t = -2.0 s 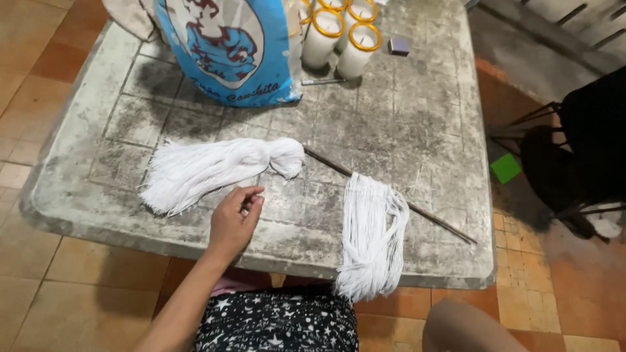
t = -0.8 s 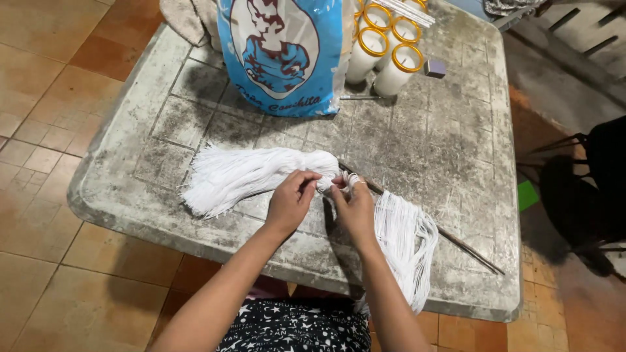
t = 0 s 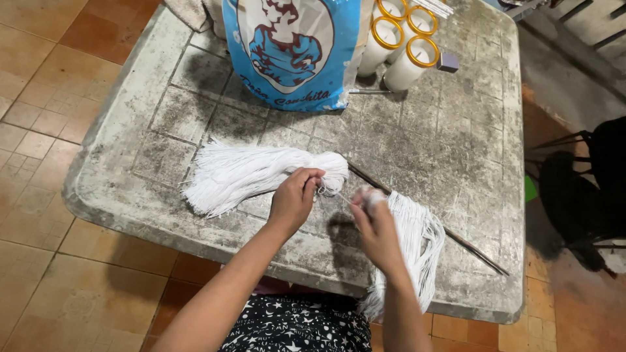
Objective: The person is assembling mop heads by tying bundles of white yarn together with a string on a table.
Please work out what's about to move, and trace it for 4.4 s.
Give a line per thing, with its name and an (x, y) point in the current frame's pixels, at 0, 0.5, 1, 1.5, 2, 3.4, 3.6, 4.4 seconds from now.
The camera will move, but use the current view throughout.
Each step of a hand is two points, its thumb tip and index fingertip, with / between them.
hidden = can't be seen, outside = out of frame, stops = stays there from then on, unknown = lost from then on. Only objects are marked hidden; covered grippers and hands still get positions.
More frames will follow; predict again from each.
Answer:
small bunch of looped white strings: (374, 198) (406, 232) (447, 212) (323, 215) (338, 226) (353, 232) (346, 243) (366, 226)
left hand: (313, 181)/(323, 177) (328, 192)/(347, 187) (297, 230)/(302, 218) (292, 220)/(288, 219) (280, 229)/(275, 224) (325, 241)/(328, 235) (333, 243)/(335, 239) (333, 221)/(341, 198)
right hand: (351, 210)/(350, 209) (371, 253)/(377, 244) (421, 215)/(432, 208) (307, 221)/(304, 225) (343, 213)/(324, 202) (331, 235)/(330, 241) (326, 252)/(334, 278) (326, 229)/(331, 222)

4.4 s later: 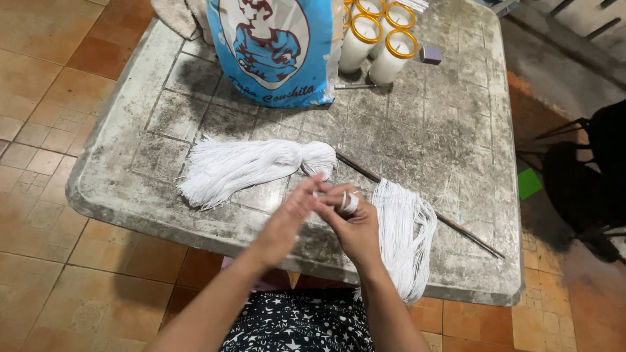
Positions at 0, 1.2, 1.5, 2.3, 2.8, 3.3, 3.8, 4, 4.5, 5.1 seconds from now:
small bunch of looped white strings: (348, 202) (354, 209) (351, 213) (382, 219) (362, 207) (364, 205) (340, 202) (345, 192) (359, 203) (366, 203)
left hand: (313, 195)/(323, 178) (332, 214)/(329, 203) (325, 207)/(321, 207) (269, 187)/(270, 189) (327, 209)/(323, 205) (324, 222)/(324, 223) (304, 207)/(307, 204) (302, 214)/(310, 216) (319, 208)/(322, 202) (331, 200)/(325, 203)
right hand: (312, 208)/(316, 203) (326, 216)/(327, 212) (321, 219)/(323, 215) (433, 203)/(426, 205) (322, 211)/(325, 204) (325, 202)/(324, 199) (305, 213)/(305, 200) (304, 201)/(304, 192) (322, 210)/(326, 203) (329, 212)/(336, 208)

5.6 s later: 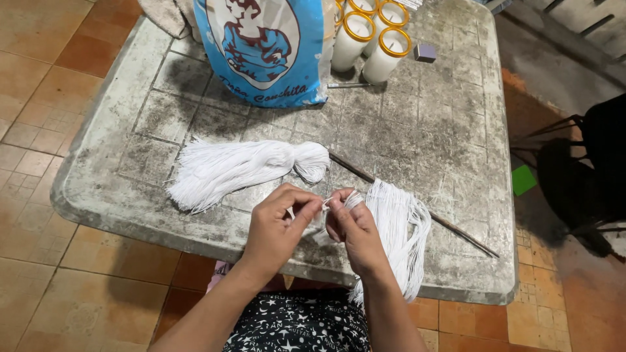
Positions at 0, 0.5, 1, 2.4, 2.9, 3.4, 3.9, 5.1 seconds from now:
wooden stick with hanging white yarn: (400, 210) (400, 210) (400, 210) (400, 210) (400, 210) (400, 210) (400, 210) (336, 212)
small bunch of looped white strings: (351, 199) (345, 207) (338, 206) (353, 203) (332, 213) (357, 222) (418, 241) (465, 238)
left hand: (319, 202)/(322, 203) (310, 198)/(311, 202) (311, 204)/(310, 209) (321, 209)/(317, 211) (323, 199)/(320, 199) (348, 228)/(347, 221) (393, 239)/(389, 252) (299, 196)/(300, 187)
right hand: (333, 202)/(329, 206) (326, 210)/(323, 213) (323, 213)/(321, 213) (332, 206)/(322, 201) (348, 212)/(325, 215) (378, 205)/(353, 204) (443, 252)/(431, 252) (466, 238)/(466, 230)

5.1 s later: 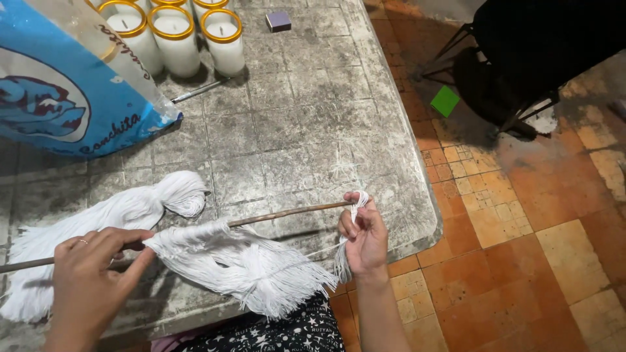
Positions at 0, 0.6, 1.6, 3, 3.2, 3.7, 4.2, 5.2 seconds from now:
wooden stick with hanging white yarn: (210, 244) (262, 241) (274, 203) (259, 207) stops
small bunch of looped white strings: (356, 210) (293, 227) hidden hidden hidden hidden hidden hidden
thin white string: hidden hidden hidden hidden hidden hidden (165, 247) (193, 233)
left hand: (153, 250)/(151, 239) (244, 238)/(238, 221) (240, 184)/(242, 167) (160, 204)/(160, 193) (159, 204)/(159, 192) (160, 205)/(161, 192) (156, 203)/(156, 189) (110, 283)/(122, 254)
right hand: (357, 209)/(355, 201) (284, 247)/(279, 227) (257, 305)/(271, 307) (197, 222)/(195, 218) (182, 228)/(176, 221) (174, 230)/(173, 226) (176, 258)/(182, 250) (233, 195)/(237, 186)

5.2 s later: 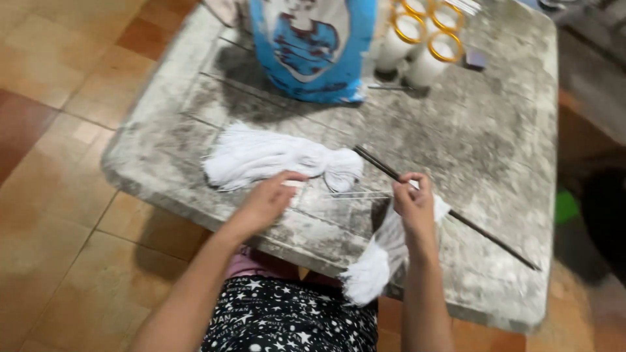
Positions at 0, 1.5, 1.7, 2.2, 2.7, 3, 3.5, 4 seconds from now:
thin white string: (357, 196) (324, 217) (324, 214) (326, 202) (328, 209) (339, 201) (360, 186) (359, 182)
left hand: (291, 197)/(306, 181) (311, 222)/(305, 221) (310, 223)/(306, 219) (324, 207)/(328, 192) (310, 189)/(316, 174) (323, 218)/(335, 216) (279, 180)/(278, 188) (281, 180)/(272, 178)
right hand: (396, 184)/(402, 179) (332, 197)/(341, 197) (330, 203)/(338, 203) (328, 208)/(333, 197) (324, 214)/(333, 199) (333, 205)/(341, 201) (428, 186)/(442, 190) (413, 188)/(421, 186)

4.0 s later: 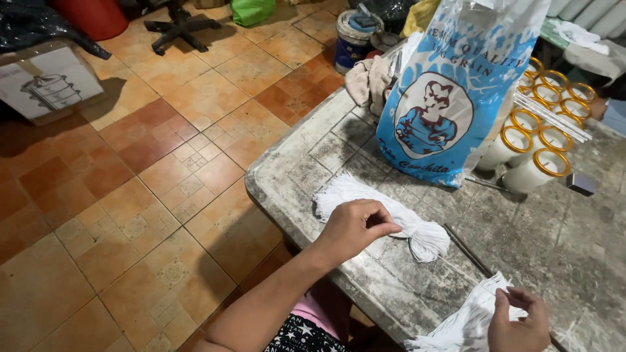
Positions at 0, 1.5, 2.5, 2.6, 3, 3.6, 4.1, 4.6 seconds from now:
thin white string: (455, 260) (449, 270) (458, 281) (454, 283) (448, 281) (447, 277) (443, 308) (430, 295)
left hand: (399, 231)/(391, 228) (453, 294)/(448, 296) (466, 281)/(460, 281) (460, 275)/(455, 280) (441, 261)/(441, 269) (438, 256)/(436, 264) (450, 274)/(443, 273) (425, 250)/(429, 249)
right hand: (504, 290)/(513, 290) (464, 274)/(466, 274) (468, 278)/(461, 283) (464, 280)/(458, 285) (461, 284)/(453, 284) (455, 283)/(447, 282) (452, 274)/(450, 278) (464, 276)/(442, 274)

